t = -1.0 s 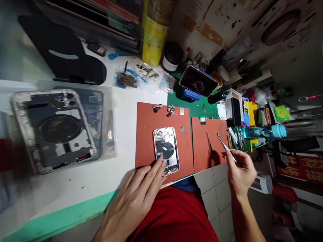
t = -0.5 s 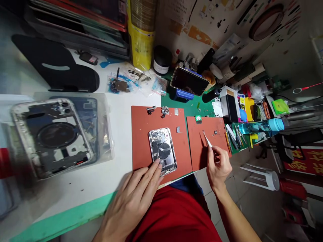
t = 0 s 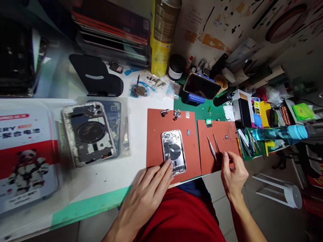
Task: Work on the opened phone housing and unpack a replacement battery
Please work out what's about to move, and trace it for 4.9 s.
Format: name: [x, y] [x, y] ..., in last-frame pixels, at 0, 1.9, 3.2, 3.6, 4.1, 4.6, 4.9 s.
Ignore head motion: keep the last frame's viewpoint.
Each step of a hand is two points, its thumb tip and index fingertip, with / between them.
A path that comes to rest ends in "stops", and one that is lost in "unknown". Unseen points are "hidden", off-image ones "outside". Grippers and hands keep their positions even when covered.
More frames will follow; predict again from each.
gold screwdriver: [239, 144] [242, 144] [172, 124] [188, 140] [190, 147] [199, 149] [196, 152]
left hand: [169, 178]/[175, 165] [163, 183]/[170, 179] [162, 177]/[168, 167] [160, 154]/[160, 151] [165, 156]/[166, 154] [167, 158]/[170, 158] [167, 157]/[171, 157]
right hand: [224, 155]/[222, 154] [240, 148]/[239, 150] [171, 124]/[176, 123] [187, 142]/[193, 137] [189, 151]/[195, 146] [198, 152]/[206, 145] [193, 156]/[202, 148]

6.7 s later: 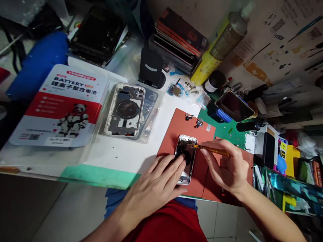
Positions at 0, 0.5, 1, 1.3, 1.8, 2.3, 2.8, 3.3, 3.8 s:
gold screwdriver: [211, 150] [196, 142] [192, 141] [191, 141] [184, 141] [180, 143] stops
right hand: [205, 151]/[212, 141] [194, 142]/[193, 135] [192, 142]/[190, 133] [193, 141]/[190, 134] [187, 138]/[182, 140] [187, 143]/[176, 142] [186, 143]/[177, 140] stops

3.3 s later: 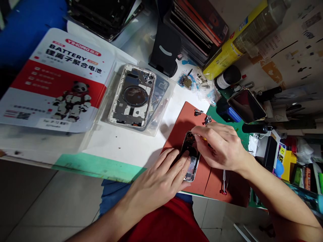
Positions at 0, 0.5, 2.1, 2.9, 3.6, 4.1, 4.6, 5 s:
gold screwdriver: [203, 139] [203, 139] [255, 152] [252, 177] [251, 183] stops
orange and blue battery box: [205, 17] [205, 17] [205, 17] [205, 17] [205, 17] [205, 17] [205, 17] [201, 10]
left hand: [189, 179]/[190, 158] [190, 179]/[190, 158] [188, 177]/[190, 159] [187, 178]/[192, 163] [116, 157]/[129, 152] [114, 133]/[128, 125] [147, 154]/[164, 151] [158, 159]/[171, 151]
right hand: [199, 138]/[191, 135] [200, 138]/[191, 135] [261, 166]/[273, 166] [252, 185]/[252, 184] [179, 183]/[196, 170] [182, 182]/[195, 168] [222, 97]/[223, 80] [209, 25]/[205, 32]

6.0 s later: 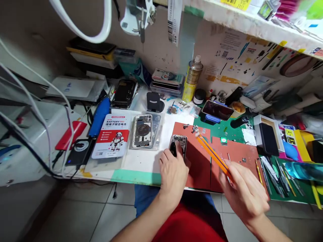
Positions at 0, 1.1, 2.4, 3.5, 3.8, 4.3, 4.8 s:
metal tweezers: [232, 170] [232, 170] [231, 163] [216, 159] [215, 159] [215, 169] [224, 175]
opened silver phone housing: [178, 149] [174, 128] stops
orange and blue battery box: [215, 157] [205, 166] [178, 160] [178, 164] stops
left hand: [183, 158]/[175, 144] [186, 153]/[192, 143] [188, 160]/[179, 149] [182, 157]/[178, 153] stops
right hand: [222, 171]/[225, 163] [206, 185]/[207, 179] [235, 161]/[233, 164] [206, 152]/[202, 151] [203, 153]/[200, 151] [201, 162]/[198, 159] [211, 170]/[209, 166]

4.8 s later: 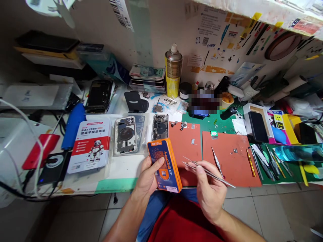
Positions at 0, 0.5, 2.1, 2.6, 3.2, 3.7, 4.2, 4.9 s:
metal tweezers: [210, 174] [222, 156] [223, 169] stops
orange and blue battery box: [165, 165] [163, 169] [161, 173] [165, 167] [163, 163] [164, 164] [165, 162] [168, 166]
left hand: [166, 158]/[164, 154] [165, 161]/[161, 157] [162, 164]/[163, 160] [167, 162]/[165, 156] [170, 162]/[163, 156] [172, 163]/[165, 156] [174, 165]/[156, 151] [143, 170]/[157, 145]
right hand: [199, 169]/[196, 164] [228, 171]/[220, 163] [169, 203]/[175, 201] [178, 165]/[176, 159] [178, 157]/[178, 156] [177, 162]/[183, 159] [180, 153]/[182, 157] [173, 157]/[174, 151]

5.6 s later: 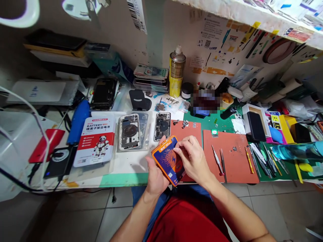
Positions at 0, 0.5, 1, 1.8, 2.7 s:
orange and blue battery box: [170, 160] [160, 155] [149, 160] [146, 165] [143, 176]
clear plastic wrapper: hidden [169, 190] [172, 186] [179, 184] [196, 186]
left hand: [146, 154]/[163, 138] [129, 149]/[147, 133] [106, 175]/[124, 143] [105, 170]/[132, 144] [95, 181]/[133, 152]
right hand: [177, 147]/[176, 151] [179, 196]/[172, 204] [170, 176]/[174, 181] [179, 177]/[181, 163] [195, 168]/[192, 164]

